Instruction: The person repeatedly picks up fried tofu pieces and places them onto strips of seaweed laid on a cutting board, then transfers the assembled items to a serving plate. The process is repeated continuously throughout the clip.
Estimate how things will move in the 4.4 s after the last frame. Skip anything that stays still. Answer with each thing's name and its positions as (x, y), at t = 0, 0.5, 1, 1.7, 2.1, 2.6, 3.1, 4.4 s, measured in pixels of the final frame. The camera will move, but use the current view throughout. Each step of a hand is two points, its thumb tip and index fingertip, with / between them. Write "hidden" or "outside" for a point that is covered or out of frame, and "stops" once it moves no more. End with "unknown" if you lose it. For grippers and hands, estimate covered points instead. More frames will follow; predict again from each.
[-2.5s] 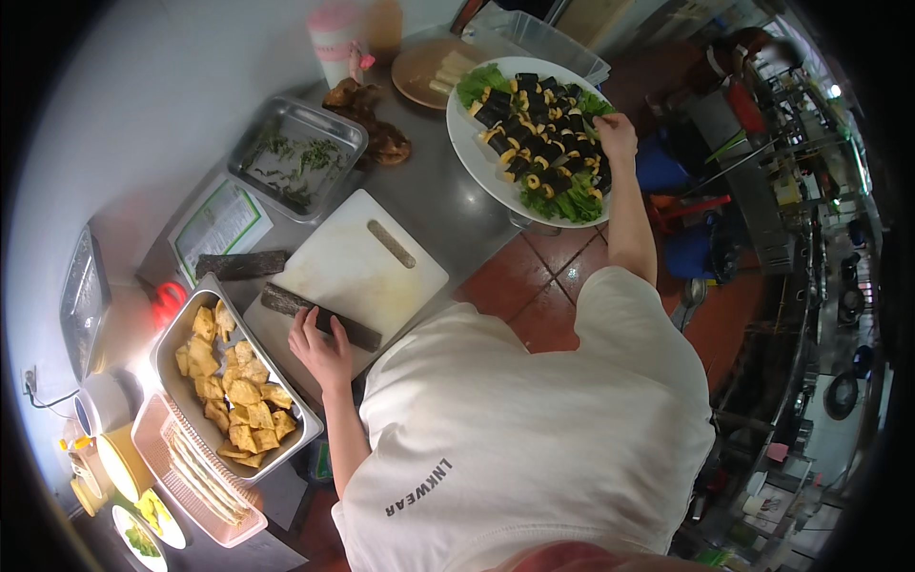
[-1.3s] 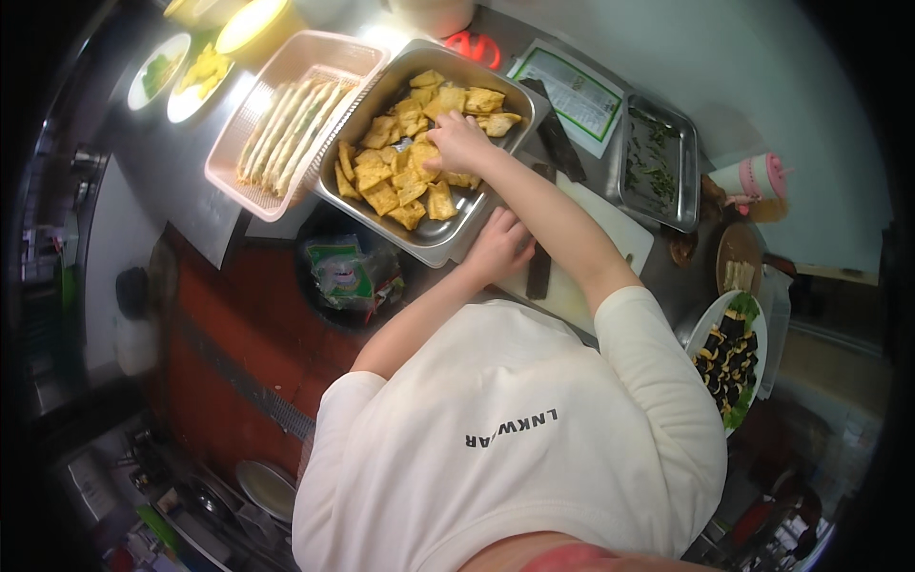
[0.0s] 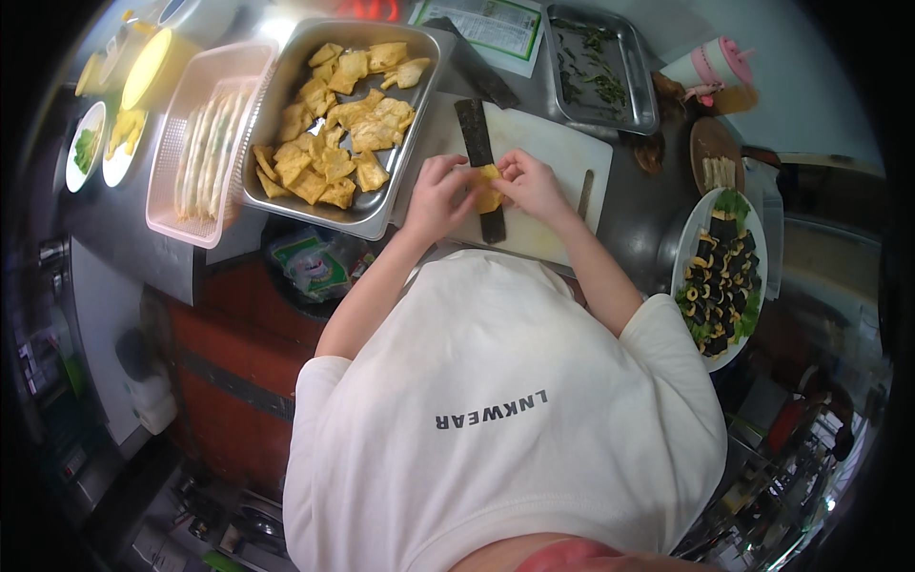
green herb sprig: hidden hidden (569, 99) (537, 118) (516, 150) (490, 191) (490, 189) hidden
left hand: (473, 188)/(472, 171) (483, 200)/(480, 181) (482, 200)/(479, 181) (486, 203)/(481, 181) (488, 199)/(482, 177) (485, 206)/(485, 195) (482, 211)/(483, 194) (482, 189)/(479, 180)
right hand: (491, 184)/(497, 171) (575, 96)/(582, 88) (569, 102)/(584, 95) (537, 124)/(536, 117) (491, 191)/(489, 187) (502, 191)/(491, 177) (505, 236)/(499, 223) (496, 190)/(492, 175)

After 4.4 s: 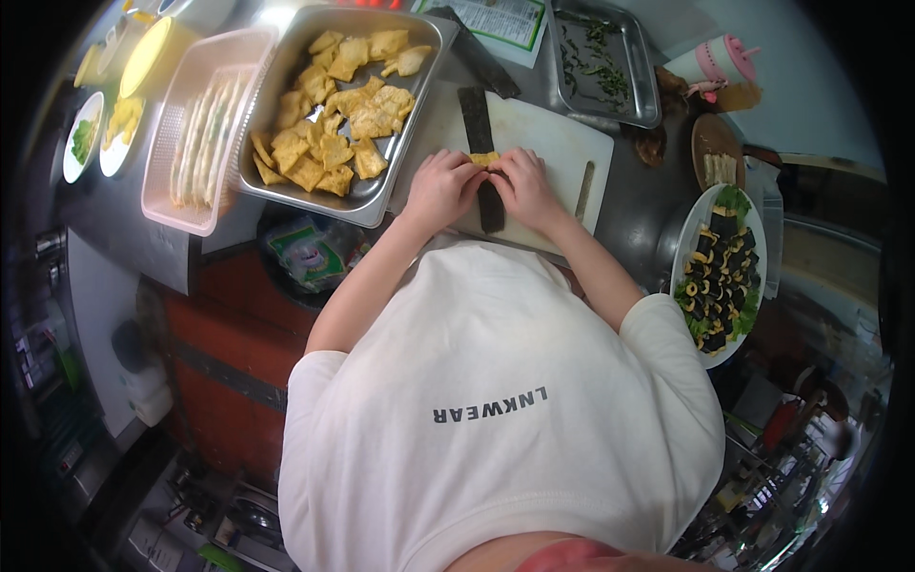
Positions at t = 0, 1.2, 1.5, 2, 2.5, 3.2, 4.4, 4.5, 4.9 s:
fried tofu piece: (485, 160) hidden hidden hidden hidden hidden (617, 153) (715, 204) hidden
dark seaweed strip: (482, 147) (478, 133) (480, 129) (474, 119) (473, 110) (476, 97) (631, 159) (726, 211) (738, 300)
left hand: (482, 178)/(480, 169) (478, 174)/(481, 160) (475, 160)/(474, 149) (473, 153)/(476, 138) (463, 140)/(472, 125) (456, 114)/(465, 104) (500, 176)/(515, 143) (487, 178)/(497, 144) (474, 174)/(470, 136)
right hand: (496, 180)/(493, 165) (494, 164)/(487, 152) (494, 163)/(485, 146) (489, 148)/(481, 132) (485, 129)/(477, 115) (485, 116)/(477, 101) (633, 172)/(634, 159) (717, 216)/(719, 208) (738, 294)/(738, 302)

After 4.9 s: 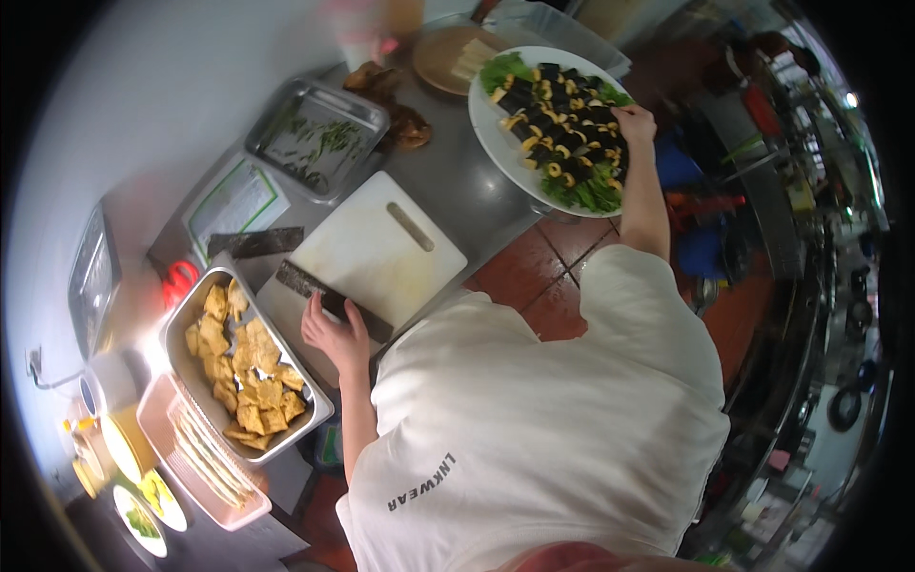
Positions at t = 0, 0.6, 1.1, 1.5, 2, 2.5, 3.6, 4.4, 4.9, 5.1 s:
fried tofu piece: hidden hidden (269, 345) (272, 344) (268, 348) (355, 296) (356, 313) stops
dark seaweed strip: (335, 300) (335, 299) (349, 297) (365, 307) (371, 311) (332, 297) stops
green herb sprig: hidden hidden hidden hidden hidden hidden hidden (315, 163) (331, 220) (338, 244)
left hand: (350, 304)/(317, 292) (353, 293)/(325, 284) (360, 288)/(329, 277) (358, 287)/(327, 274) (355, 290)/(326, 280) (347, 334)/(325, 321) (351, 324)/(331, 318) (349, 323)/(332, 318) (358, 317)/(343, 311) (359, 316)/(350, 313)
right hand: (613, 108)/(621, 111) (294, 237)/(285, 232) (272, 334)/(256, 332) (279, 339)/(262, 338) (272, 342)/(263, 337) (353, 291)/(348, 288) (329, 167)/(309, 156) (314, 172)/(316, 166) (363, 312)/(355, 310) (366, 309)/(357, 306)

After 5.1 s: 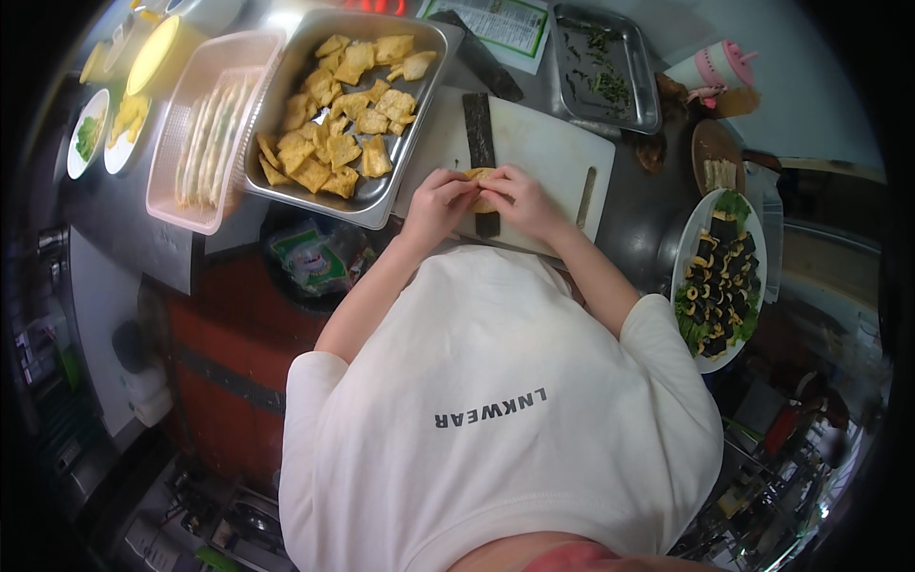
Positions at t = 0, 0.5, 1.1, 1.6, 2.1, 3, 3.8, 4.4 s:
dark seaweed strip: (482, 160) (482, 160) (482, 161) (482, 158) (481, 156) (481, 151) (479, 140) (476, 128)
green herb sprig: (529, 137) (487, 190) (486, 190) hidden hidden hidden hidden hidden
left hand: (474, 194)/(473, 185) (472, 199)/(479, 190) (481, 227)/(480, 191) (478, 206)/(477, 196) (476, 202)/(477, 186) (476, 182)/(477, 168) (472, 162)/(473, 146) (472, 148)/(473, 138)
right hand: (486, 197)/(482, 187) (500, 203)/(498, 192) (497, 230)/(498, 222) (495, 206)/(495, 197) (491, 199)/(489, 189) (490, 187)/(485, 172) (488, 170)/(482, 154) (487, 156)/(479, 139)

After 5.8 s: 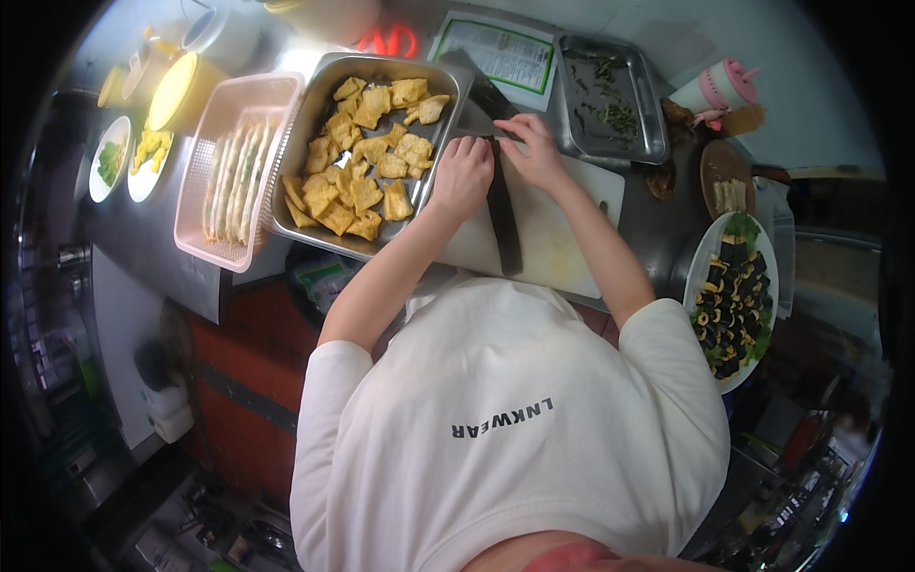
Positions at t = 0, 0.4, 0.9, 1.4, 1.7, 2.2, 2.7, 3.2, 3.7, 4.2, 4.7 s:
fried tofu piece: (427, 109) (427, 109) (427, 109) (427, 109) (427, 109) (427, 109) (421, 113) (419, 107) (435, 101) (505, 229) (500, 228)
dark seaweed strip: (495, 139) (499, 140) (551, 193) (753, 351) (743, 348) hidden hidden hidden hidden hidden hidden
dark seaweed strip: hidden hidden (513, 212) (496, 207) (491, 206) (494, 203) (501, 209) (499, 207) stops
left hand: (483, 164)/(485, 151) (483, 150)/(486, 140) (534, 208)/(559, 190) (499, 216)/(496, 183) (496, 214)/(491, 184) (499, 216)/(499, 197) (505, 210)/(502, 198) (507, 208)/(503, 199) (495, 197)/(493, 187) (470, 186)/(473, 178) (471, 188)/(474, 182)
right hand: (503, 142)/(500, 129) (541, 156)/(534, 149) (556, 203)/(553, 186) (758, 347)/(758, 353) (748, 341)/(748, 348) (768, 296)/(781, 301) (433, 121)/(430, 113) (421, 102)/(419, 89) (444, 103)/(449, 96) (512, 229)/(517, 223) (597, 124)/(611, 127)

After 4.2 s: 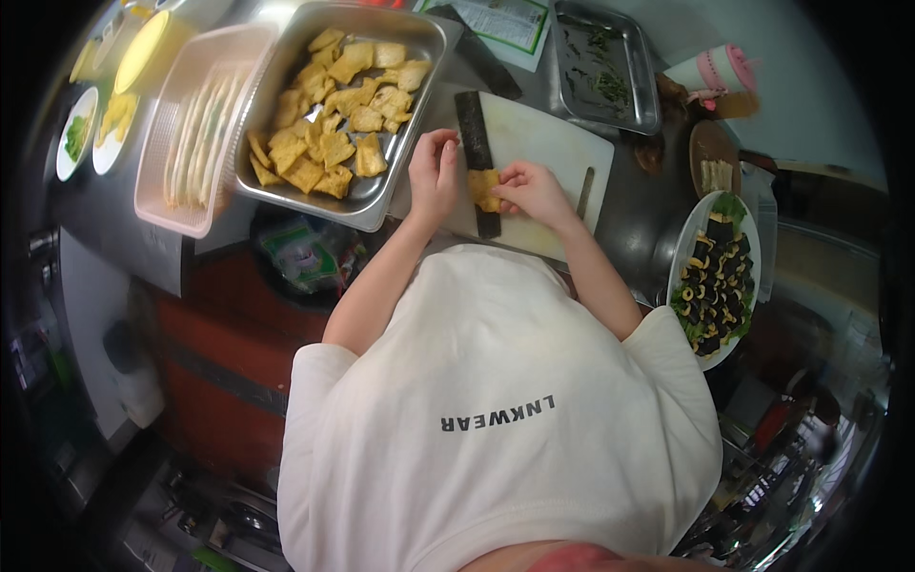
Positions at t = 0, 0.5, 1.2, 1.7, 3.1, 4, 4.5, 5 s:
green herb sprig: hidden hidden hidden (584, 73) (496, 166) (485, 187) (486, 192) hidden
left hand: (450, 142)/(453, 134) (451, 144)/(454, 139) (456, 148)/(459, 142) (457, 148)/(460, 142) (452, 145)/(457, 138) (472, 199)/(489, 174) (471, 215)/(484, 195) (484, 223)/(483, 196)
right hand: (492, 190)/(497, 184) (586, 89)/(600, 94) (569, 91)/(578, 80) (581, 68)/(587, 66) (492, 175)/(492, 168) (490, 190)/(493, 185) (499, 232)/(495, 221) (492, 212)/(492, 207)

